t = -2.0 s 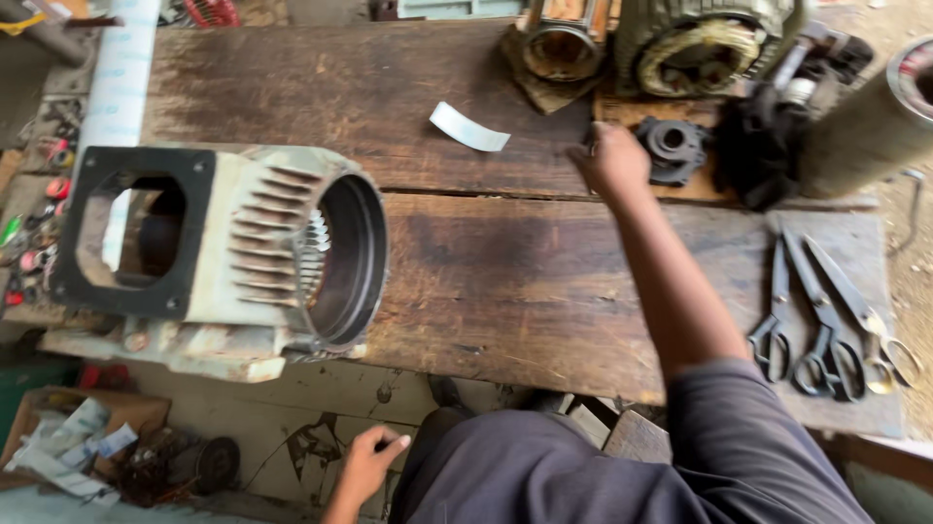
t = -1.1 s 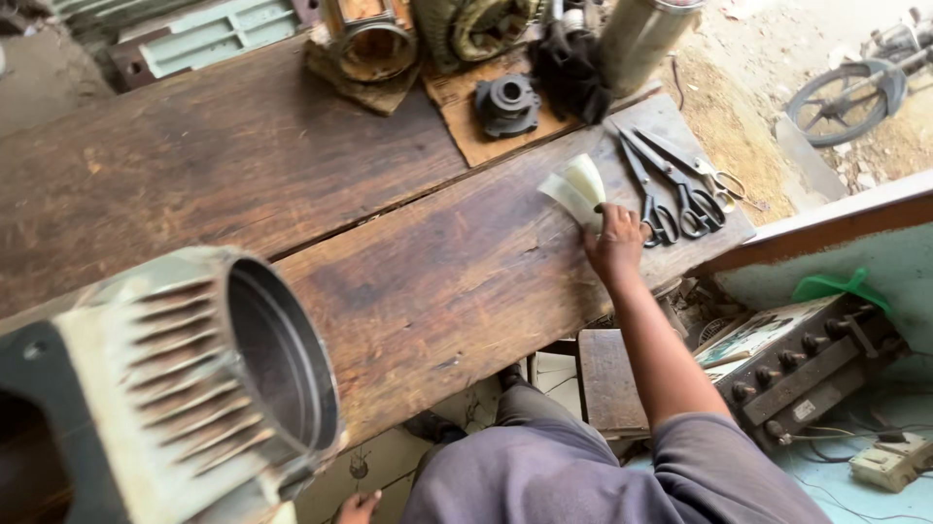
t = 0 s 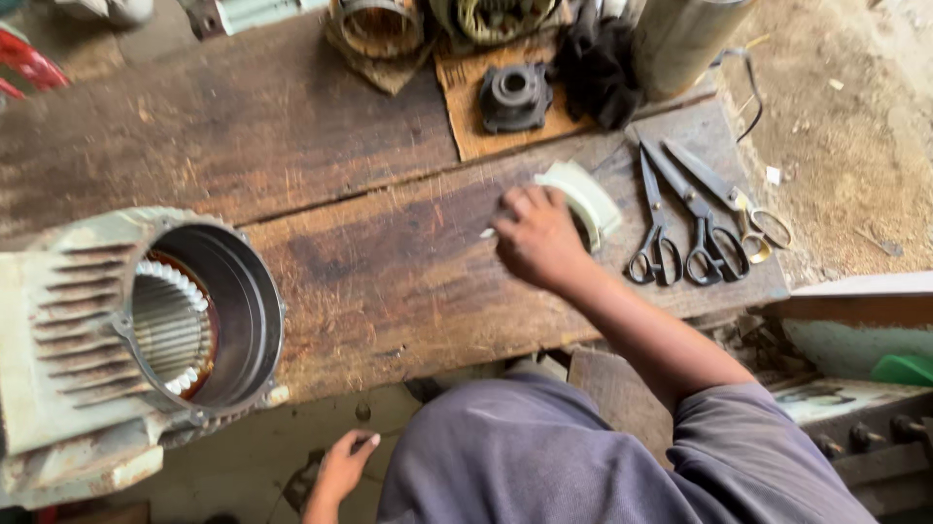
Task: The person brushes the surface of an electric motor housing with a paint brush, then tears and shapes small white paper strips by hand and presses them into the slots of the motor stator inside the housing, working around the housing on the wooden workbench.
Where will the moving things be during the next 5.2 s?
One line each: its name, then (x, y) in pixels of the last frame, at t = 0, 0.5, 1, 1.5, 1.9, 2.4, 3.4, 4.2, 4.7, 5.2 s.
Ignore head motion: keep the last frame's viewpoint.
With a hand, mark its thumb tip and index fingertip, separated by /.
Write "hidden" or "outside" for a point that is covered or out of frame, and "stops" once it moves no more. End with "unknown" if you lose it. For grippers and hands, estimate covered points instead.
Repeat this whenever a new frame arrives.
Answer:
single white paper strip: (499, 230) (377, 360) (334, 431) (355, 418) (382, 371) (410, 295) (395, 314) (397, 376) (425, 343) (437, 298)
left hand: (381, 431)/(375, 430) (377, 374)/(386, 369) (316, 421)/(317, 415) (349, 397)/(345, 395) (367, 361)/(362, 356) (393, 305)/(389, 302) (379, 314)/(377, 306) (388, 357)/(388, 354) (406, 322)/(406, 317) (414, 296)/(410, 286)
right hand: (504, 240)/(498, 227) (398, 391)/(370, 363) (349, 452)/(310, 420) (343, 455)/(315, 419) (370, 404)/(344, 374) (404, 321)/(377, 297) (390, 340)/(367, 308) (383, 414)/(369, 376) (407, 378)/(399, 337) (432, 323)/(415, 289)

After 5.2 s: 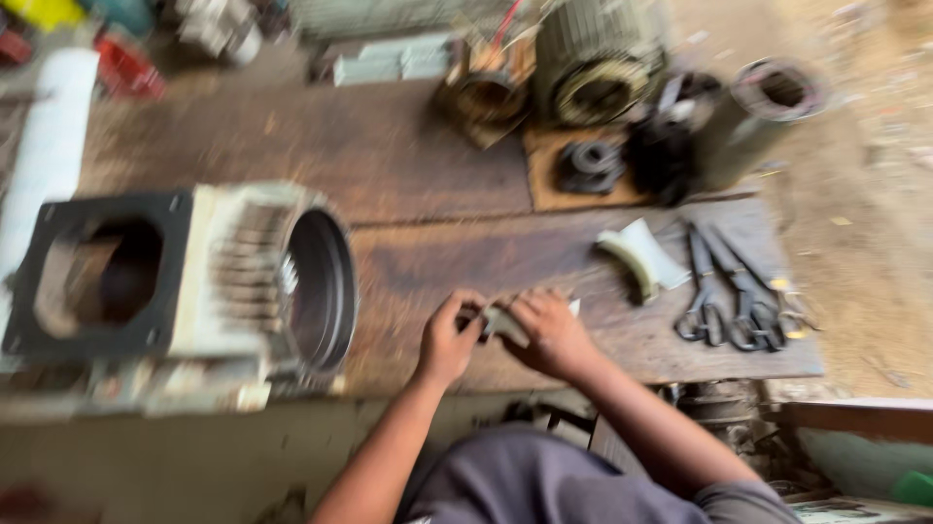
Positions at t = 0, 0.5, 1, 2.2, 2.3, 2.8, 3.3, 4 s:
single white paper strip: (509, 320) (509, 304) (523, 293) (529, 355) (508, 360) (445, 390) (434, 385) (451, 332)
left hand: (483, 318)/(483, 308) (473, 306)/(470, 299) (507, 342)/(495, 316) (499, 340)/(498, 335) (482, 348)/(481, 341) (432, 381)/(429, 376) (420, 384)/(415, 377) (432, 338)/(430, 335)
right hand: (503, 340)/(498, 305) (509, 313)/(523, 270) (534, 301)/(533, 291) (520, 379)/(520, 341) (500, 386)/(498, 349) (434, 423)/(420, 389) (418, 415)/(404, 386) (441, 354)/(428, 323)

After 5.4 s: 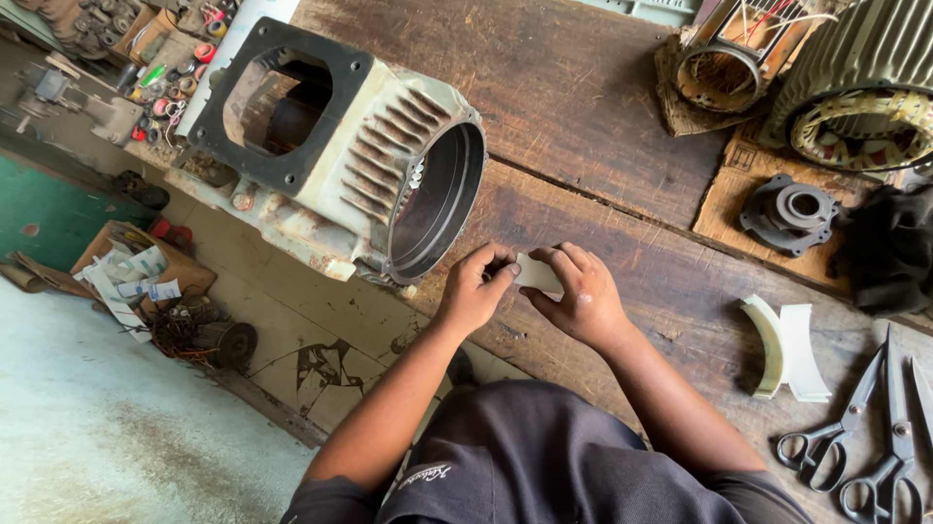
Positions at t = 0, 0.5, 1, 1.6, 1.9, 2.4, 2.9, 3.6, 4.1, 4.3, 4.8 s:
single white paper strip: (541, 274) (536, 284) (544, 296) (553, 295) (552, 293) (554, 293) (559, 302) (537, 297) (532, 298) (529, 295) (517, 283)
left hand: (513, 269)/(511, 264) (514, 276)/(513, 270) (520, 284)/(521, 276) (529, 291)/(527, 278) (527, 295)/(527, 289) (529, 289)/(527, 283) (537, 283)/(533, 277) (515, 298)/(519, 280) (507, 287)/(508, 283) (496, 287)/(500, 282) (490, 285)/(487, 270)
right hand: (526, 292)/(534, 254) (522, 302)/(532, 264) (528, 312)/(538, 276) (538, 314)/(544, 279) (542, 309)/(543, 278) (543, 312)/(546, 279) (541, 317)/(549, 281) (531, 313)/(532, 282) (515, 309)/(523, 282) (512, 302)/(516, 280) (505, 293)/(509, 271)

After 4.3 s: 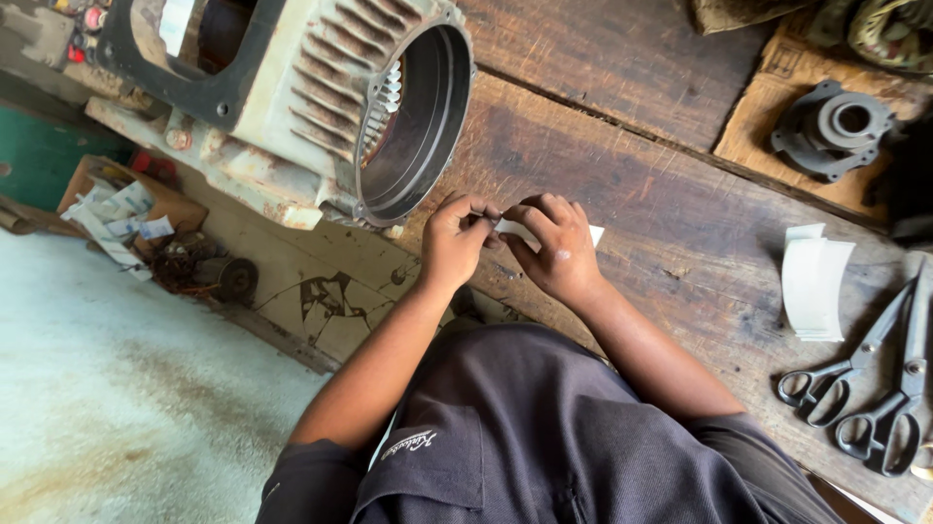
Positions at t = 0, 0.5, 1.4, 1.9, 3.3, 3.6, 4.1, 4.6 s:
single white paper strip: (525, 230) (512, 217) (510, 210) (516, 204) (523, 207) (528, 207) (544, 202) (536, 207)
left hand: (490, 220)/(494, 216) (481, 221)/(477, 203) (478, 217)/(474, 211) (480, 219)/(480, 206) (490, 213)/(490, 210) (495, 214)/(494, 211) (499, 211)/(492, 205) (505, 212)/(501, 202)
right hand: (506, 239)/(509, 215) (497, 230)/(501, 205) (495, 225)/(502, 194) (501, 225)/(510, 192) (508, 218)/(526, 195) (513, 220)/(531, 198) (521, 217)/(516, 206) (521, 215)/(524, 207)

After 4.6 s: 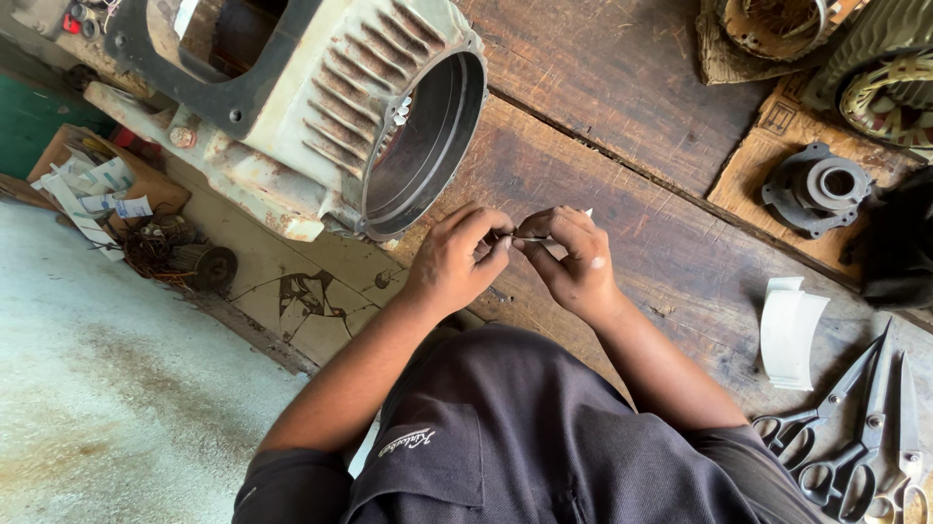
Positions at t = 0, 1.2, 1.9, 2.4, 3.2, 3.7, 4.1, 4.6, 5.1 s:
single white paper strip: (536, 237) (535, 248) (530, 239) (517, 227) (509, 233) (510, 235) (512, 226) (518, 247) (514, 245)
right hand: (520, 244)/(525, 237) (534, 250)/(531, 236) (534, 230)/(539, 224) (528, 239)/(534, 235) (525, 241)/(534, 237) (520, 241)/(534, 239) (518, 230)/(534, 233) (530, 249)/(522, 230) (509, 273)/(511, 225)

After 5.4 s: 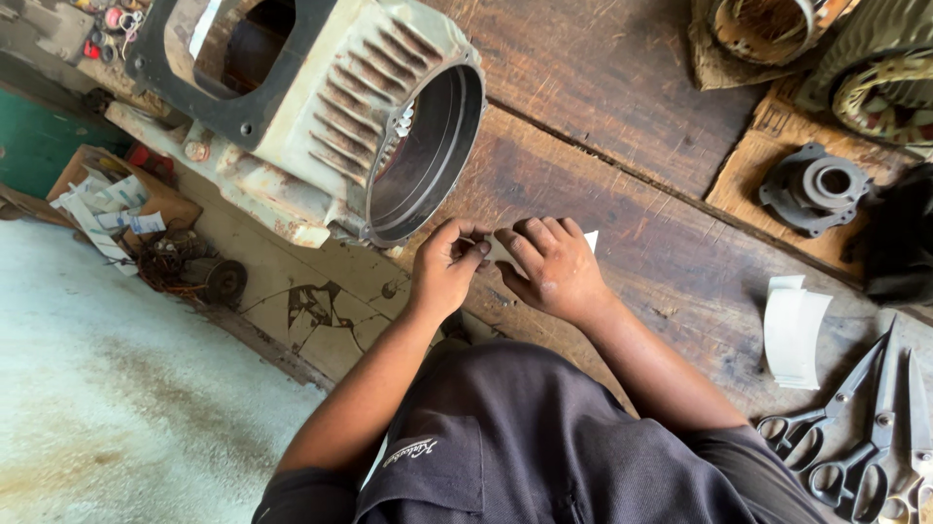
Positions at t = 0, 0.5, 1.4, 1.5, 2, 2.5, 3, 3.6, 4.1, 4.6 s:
single white paper strip: (507, 250) (497, 261) (455, 335) (460, 332) (501, 251) (479, 175) (473, 175) (470, 185) (475, 187) hidden
left hand: (487, 246)/(487, 235) (480, 245)/(478, 240) (439, 329)/(442, 315) (444, 325)/(446, 314) (464, 267)/(459, 238) (456, 256)/(441, 225) stops
right hand: (507, 268)/(501, 231) (487, 282)/(483, 244) (443, 335)/(452, 319) (447, 332)/(455, 317) (480, 244)/(485, 232) (419, 167)/(414, 140) (403, 168)/(405, 144) (409, 152)/(412, 135) (419, 175)/(413, 151) (426, 172)/(426, 151)

